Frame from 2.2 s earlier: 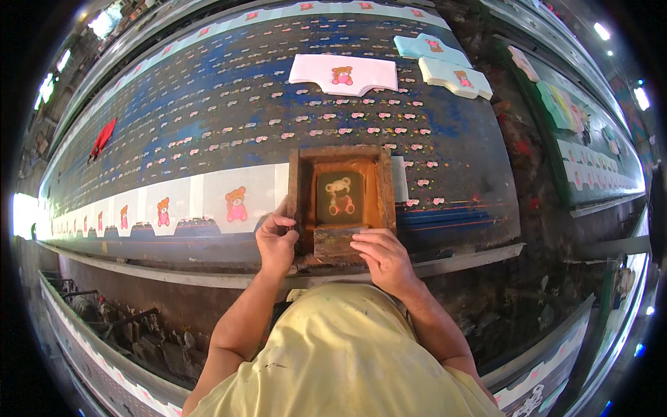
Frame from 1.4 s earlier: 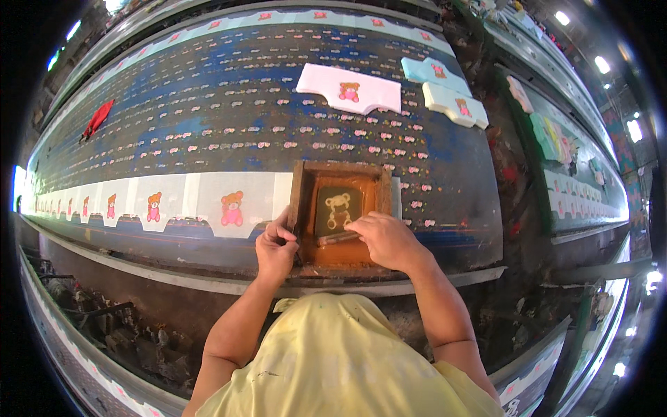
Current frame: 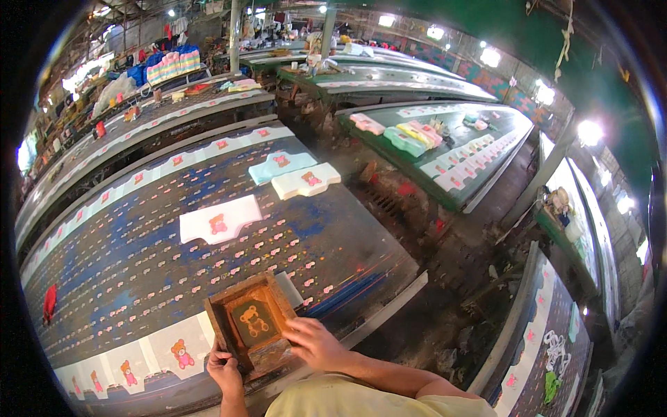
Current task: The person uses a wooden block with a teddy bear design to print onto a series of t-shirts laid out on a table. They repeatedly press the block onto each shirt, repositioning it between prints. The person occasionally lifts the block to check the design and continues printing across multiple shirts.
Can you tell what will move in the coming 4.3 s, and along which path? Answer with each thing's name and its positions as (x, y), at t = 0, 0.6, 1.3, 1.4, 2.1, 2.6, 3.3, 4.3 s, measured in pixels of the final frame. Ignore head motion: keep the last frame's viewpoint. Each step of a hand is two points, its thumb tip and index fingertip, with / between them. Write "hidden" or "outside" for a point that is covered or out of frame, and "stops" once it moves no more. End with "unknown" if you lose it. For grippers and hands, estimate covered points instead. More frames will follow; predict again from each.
wooden teddy bear printing frame: (253, 323) (258, 312) (382, 278) (398, 276) (448, 243) (412, 218) (464, 206) (542, 231)
flat wooden squeegee: (271, 354) (277, 347) (392, 313) (408, 308) (450, 271) (425, 243) (468, 227) (533, 231)
left hand: (233, 360)/(229, 355) (233, 349)/(228, 346) (345, 316)/(345, 307) (362, 310)/(363, 301) (419, 263)/(420, 252) (396, 245)/(393, 238) (439, 223)/(436, 214) (528, 215)/(531, 212)
right hand: (293, 351)/(285, 333) (312, 338)/(307, 319) (430, 312)/(424, 298) (444, 309)/(438, 296) (487, 274)/(483, 262) (465, 222)/(460, 210) (491, 221)/(486, 215) (537, 245)/(541, 251)

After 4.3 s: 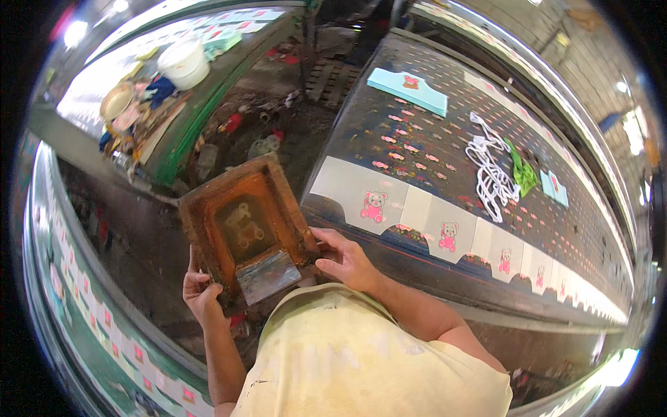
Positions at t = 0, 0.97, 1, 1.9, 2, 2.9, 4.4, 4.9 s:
wooden teddy bear printing frame: (247, 231) (369, 218) (369, 218) (374, 216) (374, 215) (374, 216) (445, 240) (438, 239)
flat wooden squeegee: (268, 276) (359, 254) (358, 253) (370, 232) (376, 213) (363, 240) (441, 269) (438, 269)
left hand: (216, 286)/(205, 281) (323, 224)/(323, 219) (323, 223)/(323, 218) (329, 221)/(328, 218) (329, 221)/(328, 218) (329, 218)/(338, 205) (397, 244)/(400, 237) (394, 244)/(396, 240)
right hand: (316, 266)/(311, 231) (399, 266)/(408, 253) (400, 264)/(410, 251) (390, 241)/(378, 226) (395, 223)/(384, 210) (376, 258)/(362, 235) (452, 284)/(453, 274) (446, 281)/(441, 267)

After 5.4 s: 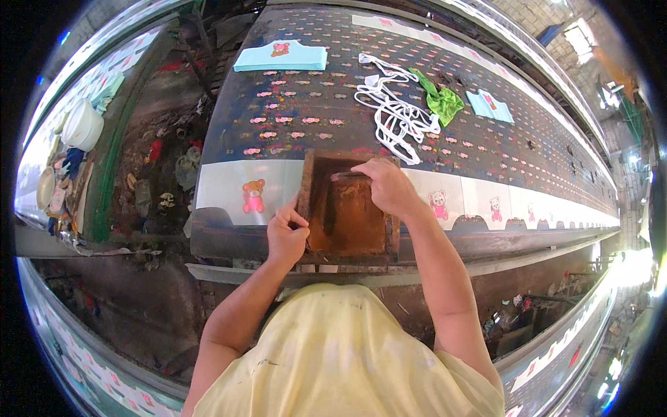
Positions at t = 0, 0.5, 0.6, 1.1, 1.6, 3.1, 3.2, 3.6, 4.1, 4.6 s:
wooden teddy bear printing frame: (349, 206) (349, 208) (349, 209) (363, 206) (423, 204) (431, 210) (432, 210) (424, 211) (430, 212) (432, 211)
flat wooden squeegee: (353, 175) (348, 235) (348, 245) (368, 241) (426, 244) (436, 243) (438, 243) (442, 243) (440, 182) (438, 239)
left hand: (302, 228)/(304, 207) (306, 232)/(306, 230) (306, 232)/(306, 231) (315, 231)/(315, 233) (379, 232)/(383, 235) (383, 231)/(387, 231) (383, 232)/(387, 232) (384, 233)/(388, 231) (392, 234)/(396, 229) (395, 233)/(398, 233)
right hand: (373, 182)/(355, 171) (362, 248)/(343, 232) (361, 258)/(344, 242) (388, 253)/(394, 237) (441, 254)/(449, 242) (451, 254)/(457, 242) (453, 253)/(458, 241) (453, 254)/(446, 242) (455, 190)/(442, 179) (447, 250)/(436, 236)

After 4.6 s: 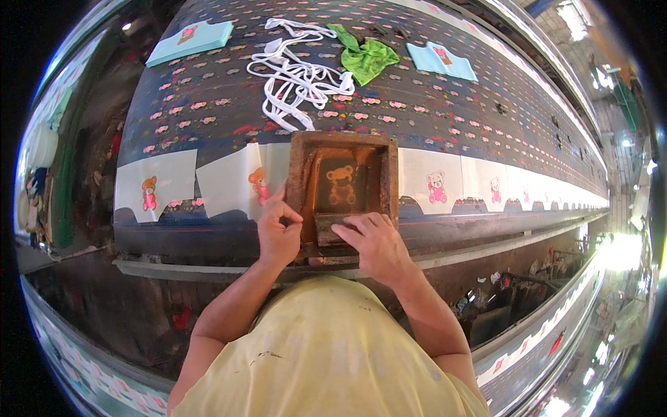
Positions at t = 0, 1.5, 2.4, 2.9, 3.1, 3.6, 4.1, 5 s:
wooden teddy bear printing frame: (342, 192) (423, 192) (431, 195) (431, 195) (437, 194) (439, 196) (448, 194) (476, 193)
flat wooden squeegee: (341, 228) (441, 231) (437, 176) (435, 235) (435, 237) (438, 238) (448, 234) (500, 226)
left hand: (295, 220)/(294, 221) (384, 216)/(384, 212) (391, 209)/(394, 201) (392, 215)/(401, 204) (396, 218)/(404, 216) (401, 219)/(407, 219) (411, 215)/(419, 215) (452, 211)/(456, 205)
right hand: (355, 242)/(336, 225) (450, 240)/(446, 229) (453, 186)/(438, 173) (441, 249)/(435, 231) (441, 248)/(446, 219) (437, 216)/(448, 182) (476, 239)/(476, 222) (504, 240)/(509, 227)

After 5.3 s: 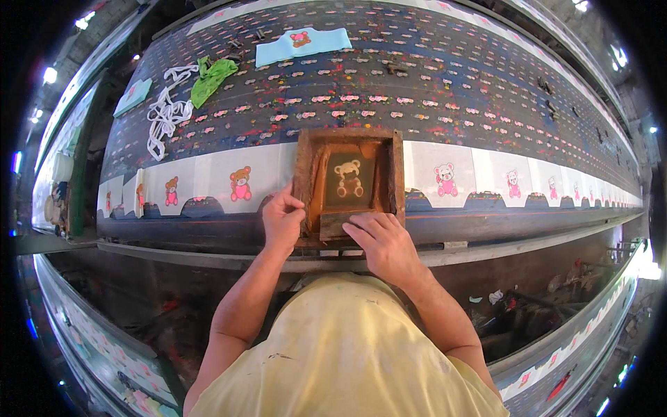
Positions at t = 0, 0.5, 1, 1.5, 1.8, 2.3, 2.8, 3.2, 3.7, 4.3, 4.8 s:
wooden teddy bear printing frame: (349, 187) (355, 187) (354, 187) (353, 189) (355, 186) (434, 184) (445, 186) (431, 187) (439, 186) stops
flat wooden squeegee: (345, 226) (352, 171) (351, 179) (346, 231) (357, 232) (433, 231) (442, 225) (450, 227) (452, 212) (445, 151) (447, 211)
left hand: (302, 210)/(300, 206) (310, 209)/(308, 208) (310, 212)/(309, 210) (308, 211)/(307, 208) (306, 210)/(306, 208) (381, 207)/(386, 208) (388, 204)/(391, 202) (389, 208)/(390, 203) (400, 205)/(402, 205) stops
right hand: (365, 242)/(349, 225) (379, 178)/(362, 166) (371, 190)/(348, 175) (358, 253)/(345, 230) (397, 240)/(402, 219) (467, 249)/(471, 228) (483, 249)/(485, 228) (460, 251)/(463, 233) (467, 218)/(452, 204) (463, 160)/(448, 147) (460, 224)/(445, 207)

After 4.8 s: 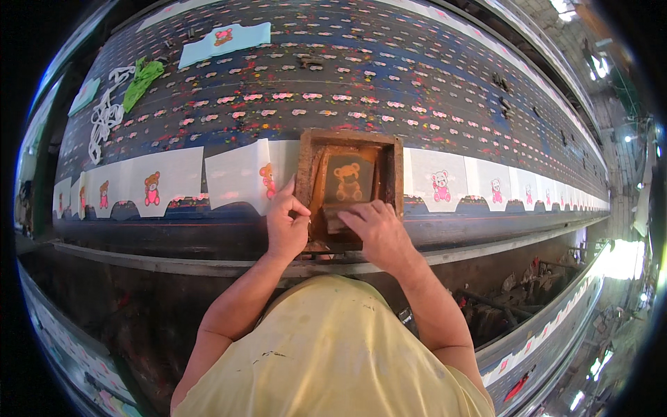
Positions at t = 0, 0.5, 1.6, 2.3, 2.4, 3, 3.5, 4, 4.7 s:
wooden teddy bear printing frame: (349, 190) (356, 189) (423, 191) (434, 195) (432, 196) (432, 193) (440, 191) (485, 193) (492, 195)
flat wooden squeegee: (348, 217) (357, 234) (444, 228) (442, 164) (442, 174) (441, 227) (444, 215) (490, 216) (499, 217)
left hand: (305, 211)/(302, 213) (304, 214)/(302, 220) (385, 211)/(386, 206) (404, 178)/(406, 151) (402, 180)/(405, 155) (399, 178)/(406, 158) (405, 178)/(413, 166) (456, 179)/(463, 168) (463, 184)/(467, 173)
right hand: (365, 231)/(345, 213) (372, 247)/(364, 231) (453, 236)/(446, 224) (456, 173)/(443, 160) (454, 189)/(442, 175) (453, 239)/(444, 223) (458, 226)/(465, 213) (497, 224)/(504, 213) (506, 226)/(511, 215)

